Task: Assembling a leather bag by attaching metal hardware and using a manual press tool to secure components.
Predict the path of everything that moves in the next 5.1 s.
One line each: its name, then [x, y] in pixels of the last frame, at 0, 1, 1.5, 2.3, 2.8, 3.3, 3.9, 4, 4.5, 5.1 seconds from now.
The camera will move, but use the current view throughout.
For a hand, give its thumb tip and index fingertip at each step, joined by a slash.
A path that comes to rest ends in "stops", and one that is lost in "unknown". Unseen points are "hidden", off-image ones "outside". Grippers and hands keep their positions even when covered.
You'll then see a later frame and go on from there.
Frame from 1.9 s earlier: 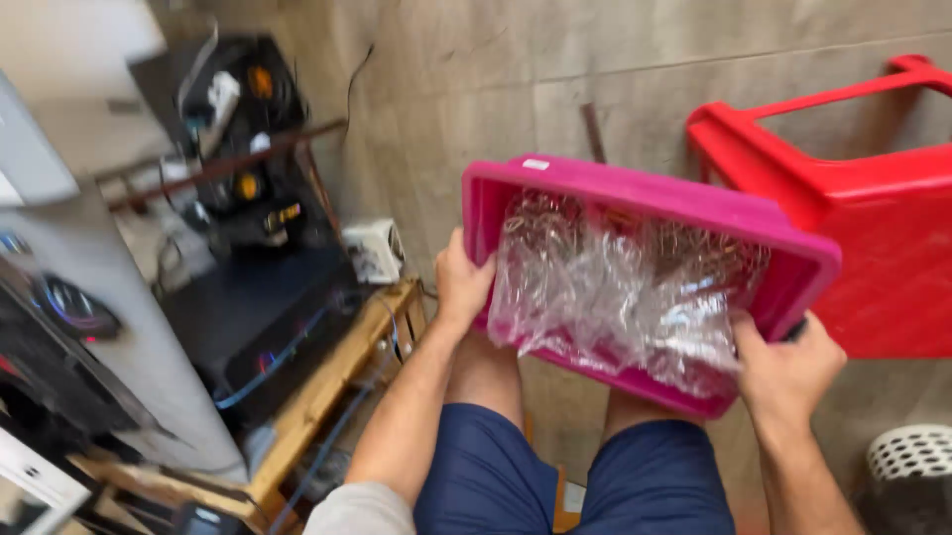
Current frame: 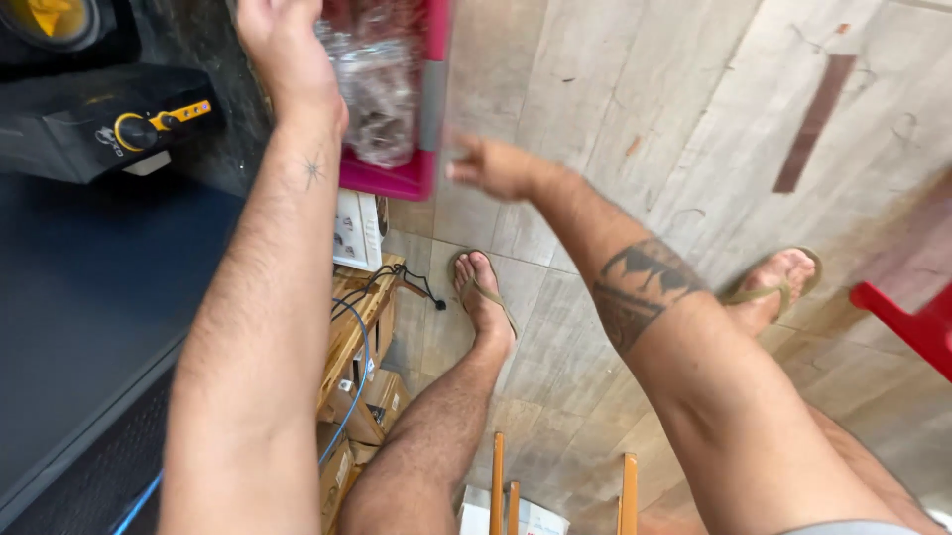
right hand: [446, 168]/[461, 128] outside outside outside outside unknown

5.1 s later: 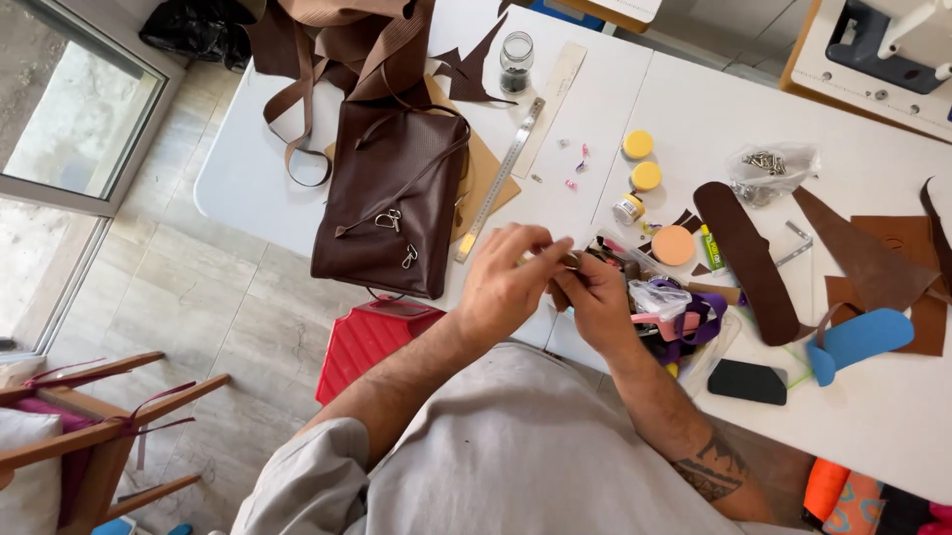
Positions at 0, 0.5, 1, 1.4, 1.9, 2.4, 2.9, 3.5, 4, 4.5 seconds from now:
small brown leather tab: [562, 282] [556, 276] [564, 258] [530, 249] [526, 252] [539, 272] [530, 291] [542, 310] [533, 331] [494, 315]
metal D-ring: [570, 260] [553, 266] [568, 244] [548, 240] [525, 236] [525, 255] [507, 278] [513, 292] [521, 311] [477, 296]
left hand: [563, 259]/[569, 241] [547, 255]/[554, 238] [543, 228]/[553, 228] [513, 234]/[522, 226] [506, 250]/[516, 245] [521, 268]/[520, 238] [522, 289]/[511, 273] [526, 304]/[525, 292] [525, 317]/[519, 308] [494, 316]/[470, 302]
right hand: [558, 266]/[549, 278] [546, 264]/[546, 278] [560, 240]/[554, 246] [523, 252]/[520, 254] [529, 249]/[515, 250] [522, 267]/[517, 272] [521, 281]/[520, 294] [519, 298]/[519, 312] [541, 321]/[536, 321] [498, 319]/[505, 305]

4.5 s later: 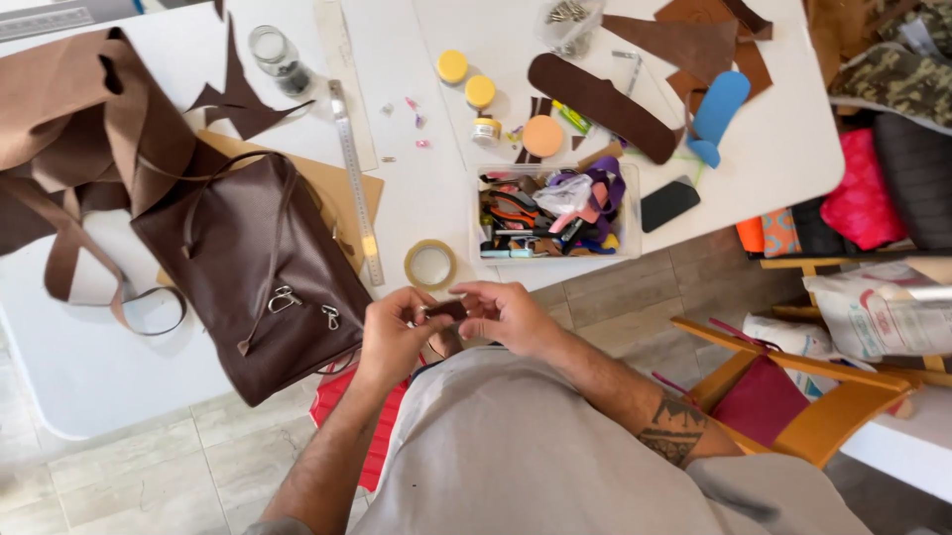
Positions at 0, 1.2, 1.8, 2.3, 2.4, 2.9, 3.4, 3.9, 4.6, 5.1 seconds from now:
small brown leather tab: [448, 311] [464, 489] outside outside outside outside outside [233, 480] [202, 388] [210, 501]
metal D-ring: [422, 314] [462, 512] outside outside outside outside [245, 530] [228, 457] [215, 478] [206, 494]
metal swivel snap hook: [330, 317] [331, 319] [337, 401] [343, 478] [312, 506] outside outside [258, 492] [210, 397] [225, 502]
left hand: [452, 322]/[422, 327] [474, 483]/[468, 515] outside outside outside outside [180, 479]/[188, 443] [281, 390]/[281, 368] [200, 363]/[219, 369] [212, 509]/[222, 506]
right hand: [458, 326]/[454, 308] [343, 321]/[314, 319] [325, 381]/[325, 379] [346, 495]/[336, 473] [310, 515]/[298, 493] outside outside [232, 474]/[240, 475] [178, 392]/[192, 385] [207, 503]/[210, 489]

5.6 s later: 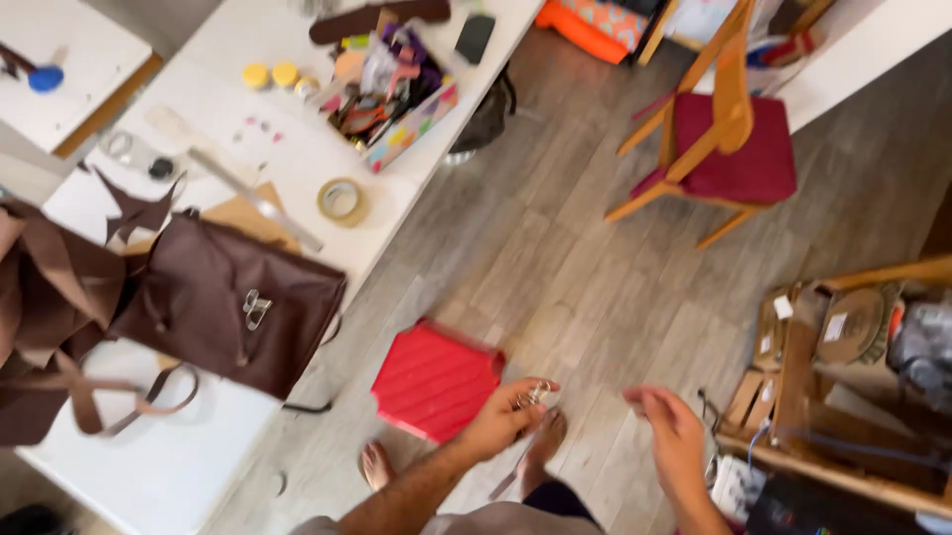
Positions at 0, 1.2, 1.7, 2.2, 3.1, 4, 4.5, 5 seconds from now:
small brown leather tab: hidden hidden hidden hidden [575, 23] [566, 249] hidden hidden
metal D-ring: [533, 395] hidden hidden hidden [572, 2] hidden hidden hidden
metal swivel snap hook: [544, 388] [549, 59] hidden hidden [568, 10] [551, 246] hidden hidden
blue hand press on wooden base: hidden hidden outside outside outside [329, 74] [354, 295] [381, 393]
left hand: [542, 408]/[554, 393] [568, 53]/[567, 63] unknown
right hand: [644, 395]/[633, 392] outside outside outside outside [307, 43]/[255, 37] [336, 313]/[328, 303] [358, 423]/[352, 421]

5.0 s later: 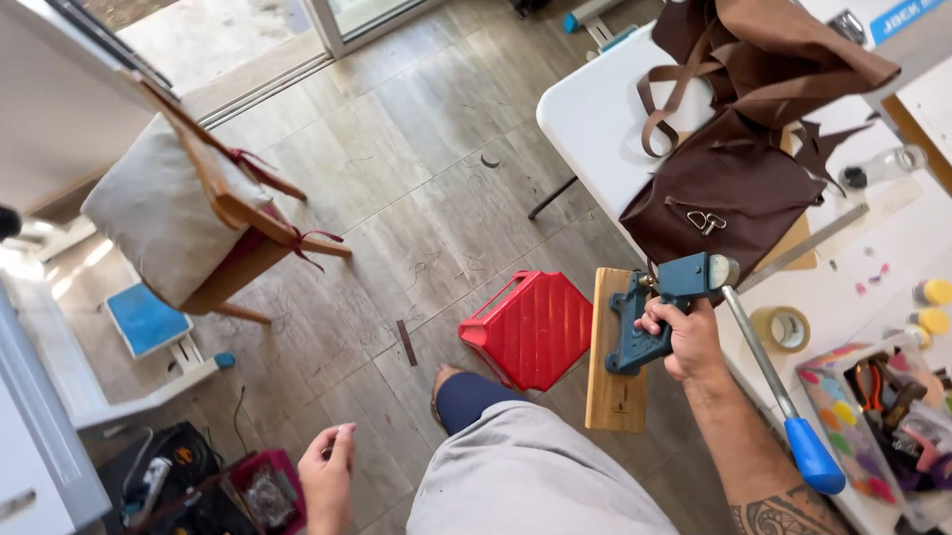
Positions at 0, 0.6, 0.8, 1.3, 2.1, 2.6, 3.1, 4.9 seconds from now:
small brown leather tab: hidden hidden hidden [540, 73] [623, 84] stops
blue hand press on wooden base: [643, 320] [613, 108] [630, 87] [665, 73] [678, 78] stops
large brown leather piece with strips: [766, 62] [766, 62] [766, 62] [766, 62] [766, 62] [782, 57] [761, 64] outside
left hand: [349, 429]/[357, 431] [379, 211]/[380, 222] [411, 122]/[410, 135] [552, 58]/[563, 67] [624, 53]/[641, 37] outside outside unknown
right hand: [650, 302]/[658, 299] [621, 85]/[624, 91] [639, 59]/[640, 64] [680, 56]/[704, 62] [590, 201]/[592, 206] [817, 145]/[827, 144] outside/[786, 0] outside

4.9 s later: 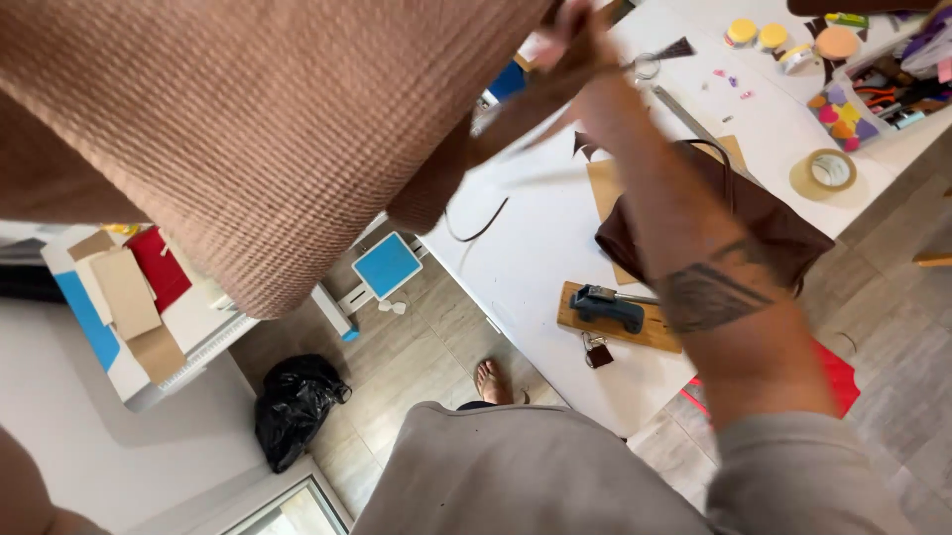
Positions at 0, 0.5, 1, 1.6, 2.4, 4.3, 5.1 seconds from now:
large brown leather piece with strips: [268, 134] [362, 23] [525, 244] [576, 348] outside outside outside
right hand: [527, 66]/[535, 51] [430, 321]/[458, 322] [495, 146]/[506, 143] [557, 417]/[615, 276] [890, 511]/[923, 450] outside outside

